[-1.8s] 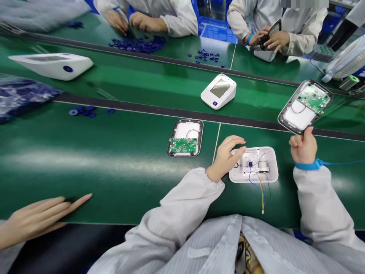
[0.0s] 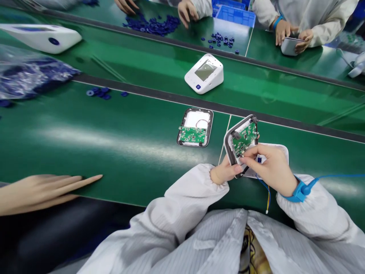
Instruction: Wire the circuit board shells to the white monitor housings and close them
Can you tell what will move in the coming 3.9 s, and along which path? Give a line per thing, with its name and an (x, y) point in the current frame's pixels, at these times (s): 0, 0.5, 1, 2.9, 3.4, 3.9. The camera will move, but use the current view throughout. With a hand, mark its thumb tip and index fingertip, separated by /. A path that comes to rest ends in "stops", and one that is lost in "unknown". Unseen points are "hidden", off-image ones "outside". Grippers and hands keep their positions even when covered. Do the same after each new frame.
right hand: (242, 157)/(243, 159) (242, 156)/(245, 160) (242, 156)/(243, 159) (257, 148)/(257, 149) (256, 148)/(257, 153) (256, 147)/(259, 153)

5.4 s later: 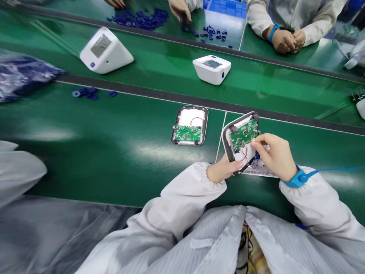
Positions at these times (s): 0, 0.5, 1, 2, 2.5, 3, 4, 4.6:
dark-rimmed display shell with green circuit board: hidden (248, 147) (260, 149) (252, 140) (258, 139) (259, 140) (262, 143) (262, 144)
right hand: (253, 143)/(254, 148) (255, 149)/(256, 122) (265, 154)/(272, 144) (261, 141)/(261, 146) (261, 142)/(257, 144) (263, 142)/(261, 149) (261, 157)/(259, 157) (266, 161)/(262, 158)

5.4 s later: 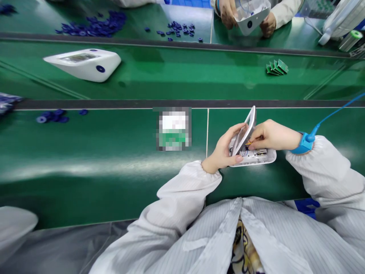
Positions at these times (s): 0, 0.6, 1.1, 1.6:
dark-rimmed display shell with green circuit board: (244, 132) (245, 134) (253, 146) (257, 148)
left hand: (240, 163)/(244, 125) (243, 163)/(244, 128) (248, 167)/(255, 137) (249, 171)/(259, 140)
right hand: (248, 148)/(250, 150) (249, 140)/(250, 144) (250, 135)/(245, 132) (274, 128)/(267, 134)

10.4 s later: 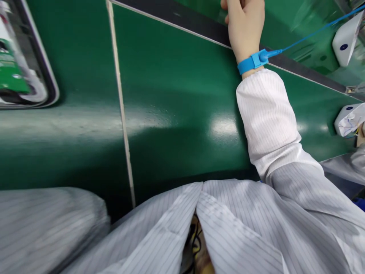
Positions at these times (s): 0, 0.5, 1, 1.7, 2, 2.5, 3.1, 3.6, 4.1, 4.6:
white monitor housing with wires: (348, 42) (348, 42) (348, 42) (348, 42) (348, 42) (348, 42) (348, 42) (348, 42) (313, 20) (283, 52)
right hand: outside/(226, 2) outside outside/(221, 13) (198, 67)/(196, 76) (199, 66)/(194, 73) (198, 62)/(193, 71) (196, 58)/(194, 73) (219, 46)/(213, 49) (286, 30)/(303, 14) unknown

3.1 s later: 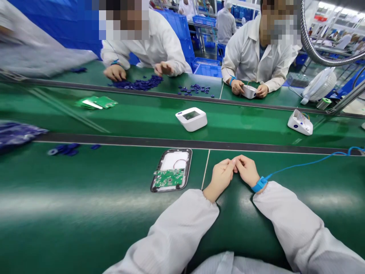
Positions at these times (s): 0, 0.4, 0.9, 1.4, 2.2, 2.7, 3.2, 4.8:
dark-rimmed display shell with green circuit board: (172, 170) (172, 170) (172, 170) (172, 170) (181, 177) (223, 216) (207, 187) (230, 191)
white monitor housing with wires: (300, 123) (300, 123) (291, 122) (278, 143) (248, 189) (251, 193) (255, 198) (255, 198)
left hand: (234, 160)/(232, 179) (235, 170)/(236, 184) (239, 164)/(240, 179) (216, 174)/(216, 168) (183, 194)/(171, 173) (206, 246)/(193, 235) (201, 194)/(224, 162) (229, 209)/(242, 178)
right hand: (234, 159)/(233, 165) (243, 151)/(241, 152) (279, 129)/(286, 120) unknown

